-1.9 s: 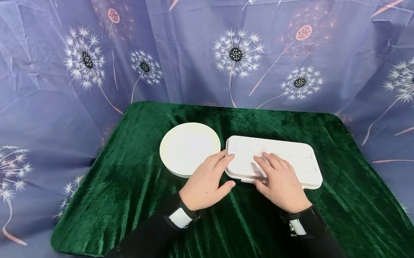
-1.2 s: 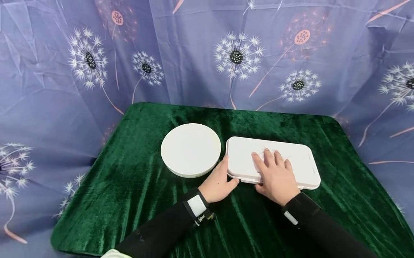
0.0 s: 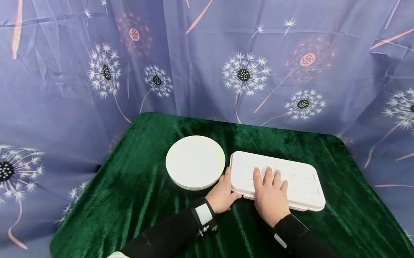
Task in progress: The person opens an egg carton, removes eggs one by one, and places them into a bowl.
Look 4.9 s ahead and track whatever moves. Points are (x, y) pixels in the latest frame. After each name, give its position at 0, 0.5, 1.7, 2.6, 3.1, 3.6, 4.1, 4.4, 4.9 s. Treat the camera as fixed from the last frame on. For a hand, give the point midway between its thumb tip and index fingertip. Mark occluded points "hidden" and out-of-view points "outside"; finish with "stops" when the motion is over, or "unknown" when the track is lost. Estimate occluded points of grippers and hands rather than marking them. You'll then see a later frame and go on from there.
pink plastic egg carton: (277, 181) (277, 181) (278, 180) (281, 175) (281, 174) (281, 168) (281, 162) (281, 160) (279, 159)
right hand: (260, 183) (260, 184) (271, 198) (279, 181) (285, 166) (287, 149) (287, 134) (287, 128) (283, 120)

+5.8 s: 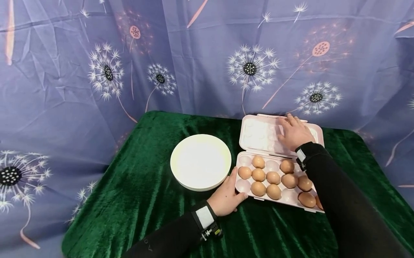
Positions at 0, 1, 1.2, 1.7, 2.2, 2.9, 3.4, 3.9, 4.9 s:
left hand: (243, 179) (243, 179) (243, 179) (244, 180) (245, 183) (245, 184) (246, 184) (248, 182) (247, 163)
right hand: (281, 126) (276, 144) (277, 144) (276, 144) (278, 142) (285, 141) (277, 152) (267, 161) (260, 167)

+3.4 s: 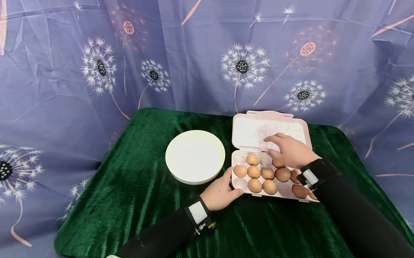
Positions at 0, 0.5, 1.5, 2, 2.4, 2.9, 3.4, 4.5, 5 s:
brown egg: (252, 159) (252, 159) (252, 159) (252, 159) (252, 155) (240, 152) (235, 153) (223, 144) (213, 143)
left hand: (240, 177) (242, 175) (240, 156) (239, 155) (240, 155) (242, 154) (242, 153) (229, 144) (218, 144)
right hand: (269, 146) (259, 155) (253, 161) (253, 160) (254, 155) (244, 152) (238, 152) (237, 149) (244, 152)

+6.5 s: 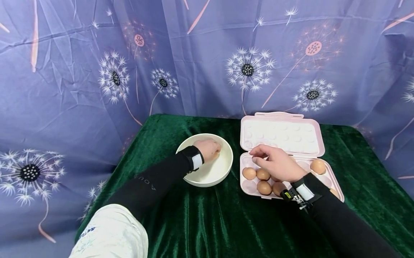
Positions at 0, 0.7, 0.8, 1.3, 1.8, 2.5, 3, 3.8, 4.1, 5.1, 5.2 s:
brown egg: (216, 153) hidden hidden hidden (206, 152) stops
brown egg: hidden hidden hidden hidden (286, 165) (287, 163) (287, 163) (270, 157) (259, 155) (250, 156) (249, 156)
left hand: (217, 154) (225, 143) (229, 144) (249, 153) (257, 158) (259, 162) (259, 161) (261, 158) (262, 156) (258, 154) (257, 154)
right hand: (253, 157) (256, 156) (258, 156) (267, 154) (281, 154) (285, 162) (286, 162) (273, 154) (264, 151) (252, 146) (252, 146)

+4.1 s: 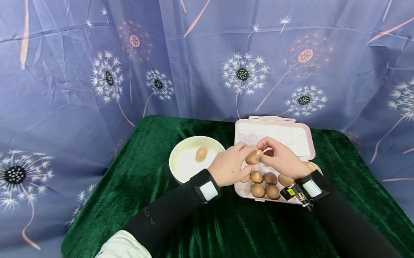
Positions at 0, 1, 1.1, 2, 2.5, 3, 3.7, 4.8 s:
brown egg: (254, 157) (245, 158) (244, 158) (222, 148) (219, 155) (216, 161) hidden hidden
left hand: (257, 158) (253, 156) (252, 156) (228, 147) (222, 156) (217, 159) (221, 158) (257, 165)
right hand: (259, 153) (248, 148) (247, 148) (251, 150) (254, 154) (254, 155) (252, 157) (279, 152)

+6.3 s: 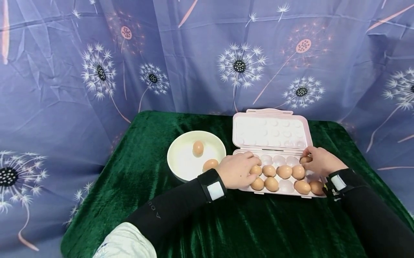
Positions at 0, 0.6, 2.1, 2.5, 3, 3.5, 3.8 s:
brown egg: (306, 161) (307, 161) (255, 154) (248, 156) (244, 154) (239, 153) (227, 145)
left hand: (260, 170) (260, 170) (258, 158) (253, 156) (248, 154) (242, 154) (232, 146)
right hand: (305, 162) (305, 160) (257, 151) (252, 152) (246, 151) (244, 151) (249, 150)

